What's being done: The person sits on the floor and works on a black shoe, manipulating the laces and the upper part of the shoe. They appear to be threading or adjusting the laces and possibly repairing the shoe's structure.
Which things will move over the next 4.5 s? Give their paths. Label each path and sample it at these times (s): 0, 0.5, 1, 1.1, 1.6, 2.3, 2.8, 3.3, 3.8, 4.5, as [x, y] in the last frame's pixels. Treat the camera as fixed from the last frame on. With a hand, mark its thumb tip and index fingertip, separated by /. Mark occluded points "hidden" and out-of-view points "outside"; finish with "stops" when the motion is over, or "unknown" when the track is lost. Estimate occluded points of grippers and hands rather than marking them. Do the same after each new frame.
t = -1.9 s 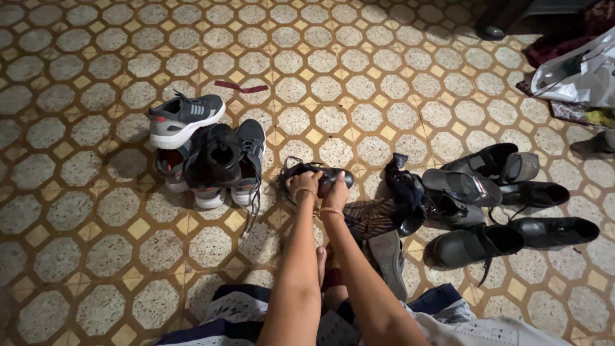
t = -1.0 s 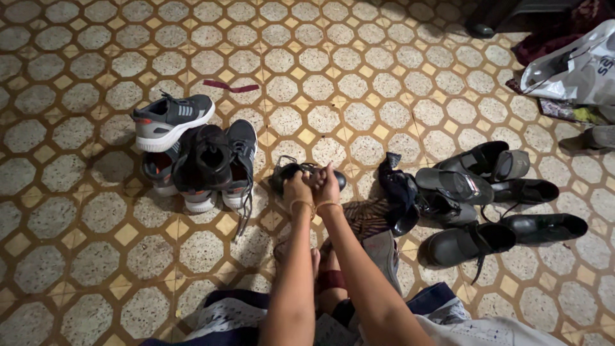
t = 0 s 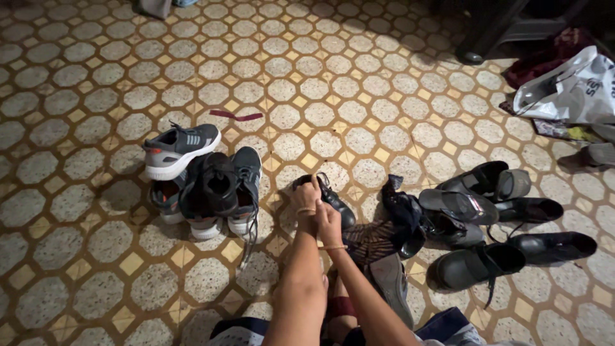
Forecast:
black leather lace-up shoe: [326, 201] [315, 198] [309, 195] [306, 196] [297, 194] [300, 200] [299, 200] [294, 205] [295, 206] [317, 193]
black shoelace: [323, 180] [320, 189] [318, 187] [317, 189] [310, 189] [313, 191] [313, 192] [309, 196] [307, 196] hidden
left hand: [313, 173]/[313, 191] [310, 204]/[295, 210] [313, 189]/[310, 194] [311, 190]/[312, 197] [296, 196]/[304, 203] [282, 193]/[289, 205] [284, 196]/[289, 208] [275, 201]/[282, 214] [276, 203]/[283, 215] [301, 195]/[311, 209]
right hand: [319, 201]/[316, 214] [292, 239]/[294, 232] [316, 200]/[320, 194] [313, 200]/[318, 194] [304, 190]/[313, 190] [304, 207]/[309, 202] [305, 205]/[308, 205] [297, 209]/[303, 207] [295, 213]/[298, 210] [322, 182]/[320, 185]

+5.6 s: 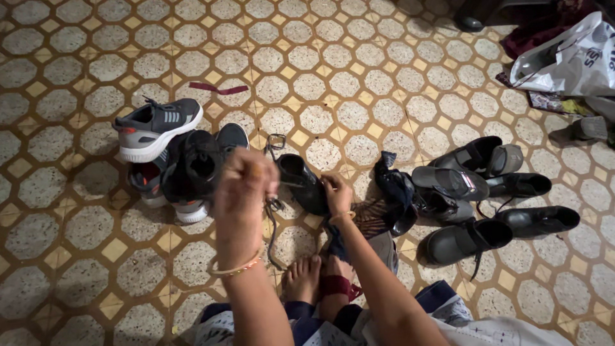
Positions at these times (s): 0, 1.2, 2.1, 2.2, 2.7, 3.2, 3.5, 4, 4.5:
black shoelace: [291, 185] [299, 205] [295, 209] [297, 210] [314, 171] [311, 169] [312, 176] [311, 172] [308, 172]
left hand: [256, 162]/[269, 178] [300, 183]/[292, 187] [286, 183]/[282, 183] [288, 175]/[289, 172] [314, 170]/[309, 163] [308, 165]/[304, 163] [311, 175]/[310, 174] [306, 171]/[304, 172] [307, 163]/[307, 168]
right hand: [326, 181]/[325, 176] [312, 189]/[318, 175] [317, 180]/[321, 172] [327, 171]/[328, 167] [326, 162]/[325, 155] [320, 165]/[316, 165] [316, 185]/[317, 179] [315, 182]/[317, 177] [315, 184]/[319, 173]

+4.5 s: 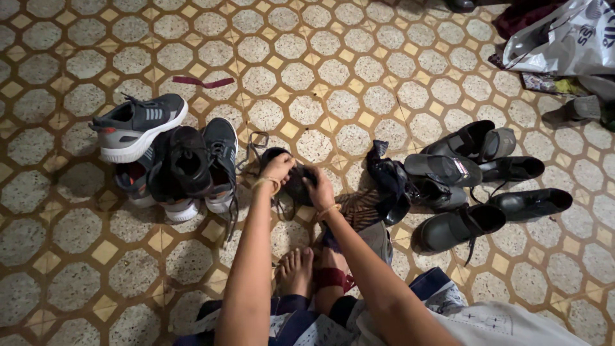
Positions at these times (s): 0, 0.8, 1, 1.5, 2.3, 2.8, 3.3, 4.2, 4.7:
black shoelace: [296, 167] [302, 175] [303, 175] [304, 175] [300, 184] [303, 181] [300, 181] [308, 175] [326, 177]
left hand: [295, 158]/[294, 163] [301, 176]/[299, 175] [300, 177]/[298, 175] [300, 176]/[297, 178] [293, 184]/[290, 187] [296, 182]/[292, 185] [296, 180]/[294, 182] [284, 177]/[281, 179] [279, 178]/[277, 179]
right hand: [304, 179]/[307, 168] [304, 178]/[306, 175] [306, 176]/[308, 175] [307, 175]/[305, 176] [303, 185]/[306, 179] [304, 185]/[307, 178] [302, 182]/[307, 177] [317, 162]/[313, 165] [396, 130]/[393, 135]

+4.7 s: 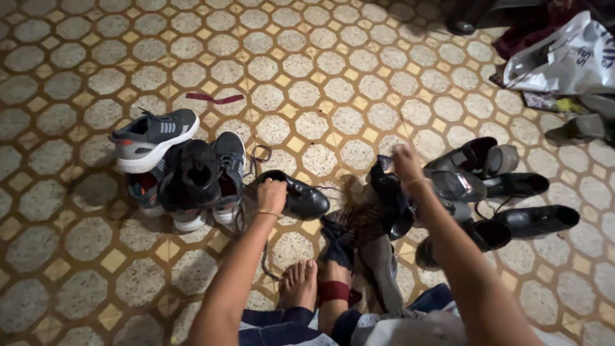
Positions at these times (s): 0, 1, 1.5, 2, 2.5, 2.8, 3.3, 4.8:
black shoelace: [332, 189] [334, 183] [346, 188] stops
left hand: [285, 190]/[283, 191] [296, 200]/[282, 186] [293, 198]/[285, 187] [285, 199]/[279, 199] [281, 200]/[272, 202] [295, 199]/[284, 187] [297, 204]/[284, 189] [295, 205]/[288, 197]
right hand: [400, 144]/[397, 149] [357, 158]/[350, 159] [308, 192]/[311, 189] [306, 194]/[309, 191] [308, 195]/[310, 191] [309, 193]/[313, 191] [309, 195]/[314, 192] [305, 207]/[308, 204]

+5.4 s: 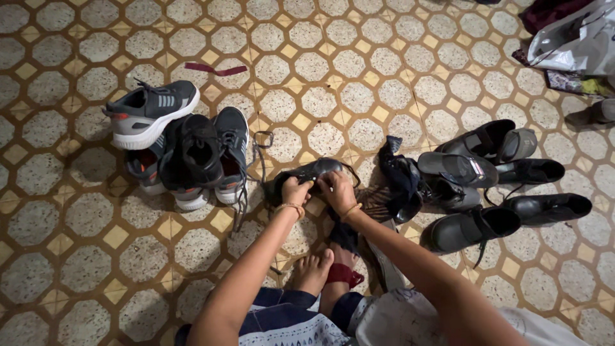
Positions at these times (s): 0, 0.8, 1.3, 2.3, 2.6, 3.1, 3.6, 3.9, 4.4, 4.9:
black shoelace: [353, 173] [352, 170] [351, 170] [351, 173] [351, 174] [353, 174] [353, 173] [352, 172] [311, 185] [307, 194]
left hand: [312, 181]/[308, 183] [309, 180]/[307, 184] [300, 180]/[302, 186] [296, 176]/[300, 176] [301, 176]/[304, 179] [307, 177]/[301, 181] [310, 177]/[305, 180] [312, 178]/[307, 183] [294, 178]/[300, 182] [292, 168]/[290, 172]

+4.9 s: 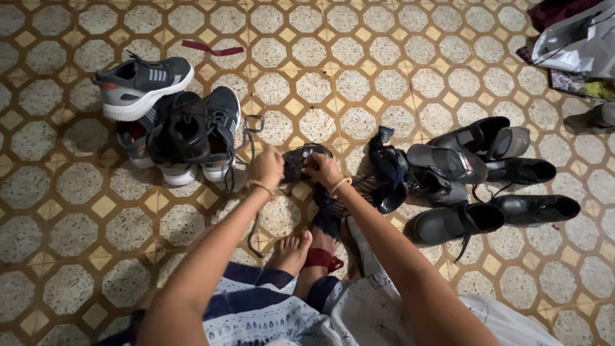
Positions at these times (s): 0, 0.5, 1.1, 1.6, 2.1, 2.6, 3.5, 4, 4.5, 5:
black shoelace: [291, 178] [287, 174] [289, 172] [289, 173] [301, 162] [294, 159] stops
left hand: [278, 151]/[277, 155] [253, 133]/[256, 136] [275, 155]/[272, 157] [280, 159]/[278, 162] [292, 158]/[283, 165] [294, 158]/[288, 163] [293, 157]/[287, 162] stops
right hand: [304, 171]/[308, 164] [301, 171]/[303, 162] [303, 154]/[303, 150] [311, 162]/[320, 157] [335, 153]/[343, 151] [299, 161]/[305, 158] stops

